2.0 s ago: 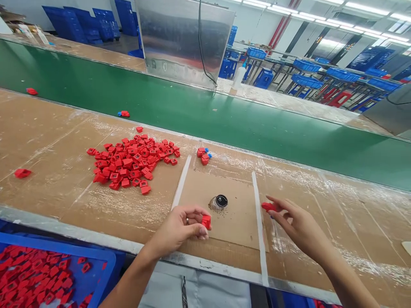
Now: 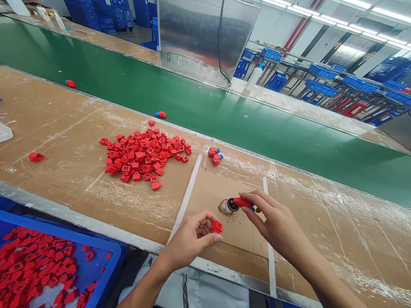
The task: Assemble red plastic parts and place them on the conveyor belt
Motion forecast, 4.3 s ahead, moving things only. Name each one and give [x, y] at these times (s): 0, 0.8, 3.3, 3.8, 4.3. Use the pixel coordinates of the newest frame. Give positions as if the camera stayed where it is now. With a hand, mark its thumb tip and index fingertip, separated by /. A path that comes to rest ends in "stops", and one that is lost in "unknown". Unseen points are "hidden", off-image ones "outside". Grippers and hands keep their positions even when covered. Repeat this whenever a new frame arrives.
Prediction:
red plastic part with blue tip: [243, 203] [229, 226] hidden hidden hidden
red square plastic cap: [156, 185] [156, 185] [154, 182] [167, 193] [182, 204]
left hand: [223, 238]/[219, 230] [224, 236]/[219, 230] [158, 184]/[158, 183] unknown
right hand: [245, 207]/[239, 197] [233, 231]/[228, 221] unknown

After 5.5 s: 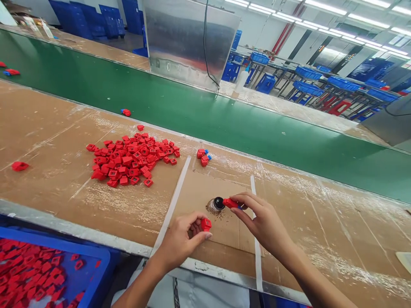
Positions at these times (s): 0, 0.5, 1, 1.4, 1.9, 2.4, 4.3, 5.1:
red square plastic cap: [206, 224] [206, 225] [206, 226] [204, 227] [206, 230] [204, 235] hidden hidden
red plastic part with blue tip: [232, 204] [225, 206] [223, 206] [222, 207] [211, 228] [206, 234] hidden hidden
red square plastic cap: [148, 182] [148, 182] [148, 182] [148, 182] [148, 182] [148, 182] [153, 195] [163, 210]
red plastic part with blue tip: [126, 112] [126, 112] [126, 112] [126, 112] [126, 112] [126, 112] [126, 112] [190, 117]
left hand: [210, 234]/[210, 229] [211, 234]/[211, 231] [211, 234]/[211, 229] [208, 237]/[210, 227] [210, 240]/[213, 228] [204, 242]/[210, 243] [152, 191]/[155, 195] [162, 212]/[165, 208]
right hand: [234, 207]/[230, 203] [230, 207]/[224, 204] [229, 207]/[223, 205] [230, 214]/[226, 206] [219, 233]/[215, 225] [216, 239]/[208, 240] [263, 152]/[262, 154] [199, 134]/[201, 131]

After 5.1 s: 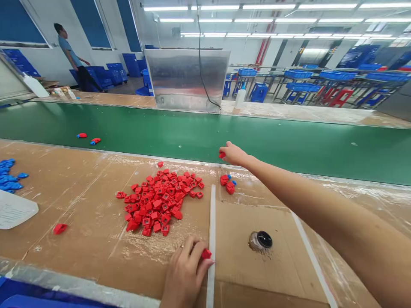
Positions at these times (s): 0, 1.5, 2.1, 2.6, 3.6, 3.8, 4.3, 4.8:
red square plastic cap: [206, 254] [250, 264] [251, 269] [253, 273] [251, 274] [251, 273] [253, 277] [252, 279]
red plastic part with blue tip: [222, 155] [307, 248] [291, 252] [288, 252] [284, 254] [287, 255] [268, 277] [264, 286]
left hand: [206, 257]/[207, 251] [253, 273]/[249, 261] [257, 278]/[251, 270] [262, 284]/[256, 276] [259, 285]/[255, 274] [255, 282]/[254, 269] [259, 286]/[260, 268] [255, 286]/[262, 280]
right hand: [220, 159]/[220, 155] [299, 247]/[283, 234] [287, 246]/[279, 240] [285, 247]/[277, 242] [287, 245]/[277, 235] [289, 251]/[281, 238] [272, 281]/[264, 267] [270, 289]/[259, 283]

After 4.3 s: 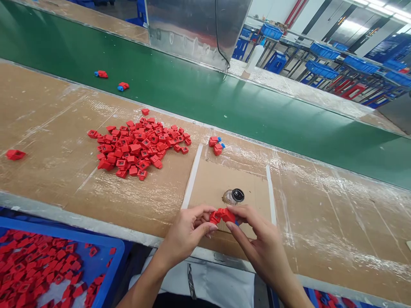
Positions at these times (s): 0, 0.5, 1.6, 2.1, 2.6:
red square plastic cap: [215, 218] [213, 219] [234, 233] [276, 254] [324, 279]
red plastic part with blue tip: [228, 216] [223, 221] [243, 234] [286, 257] [338, 284]
left hand: [217, 225]/[222, 214] [214, 226]/[222, 222] [229, 237]/[220, 211] [188, 155]/[183, 148] [321, 298]/[295, 271]
right hand: [230, 222]/[226, 212] [226, 228]/[218, 223] [247, 241]/[237, 228] unknown

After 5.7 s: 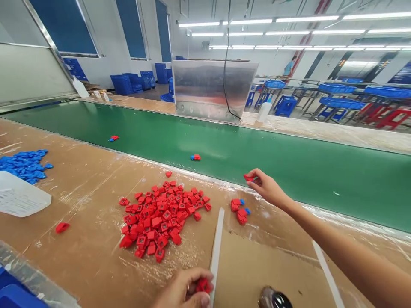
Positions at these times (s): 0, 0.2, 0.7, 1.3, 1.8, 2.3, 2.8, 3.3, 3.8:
red square plastic cap: hidden [224, 300] outside outside outside outside outside outside outside
red plastic part with blue tip: [249, 178] [305, 220] outside outside outside outside outside outside outside
right hand: [245, 181]/[246, 179] [304, 220]/[297, 206] outside outside outside outside outside outside outside

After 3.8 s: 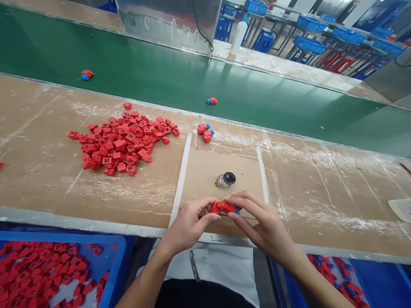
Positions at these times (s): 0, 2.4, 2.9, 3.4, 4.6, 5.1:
red square plastic cap: hidden hidden hidden [165, 149] [215, 209] [215, 208]
red plastic part with blue tip: [212, 101] [212, 101] [212, 101] [274, 78] [241, 179] [234, 180]
left hand: [220, 214]/[227, 207] [171, 130]/[173, 131] [166, 137]/[170, 137] [174, 155]/[172, 153] [224, 218]/[220, 217] [224, 218]/[220, 217]

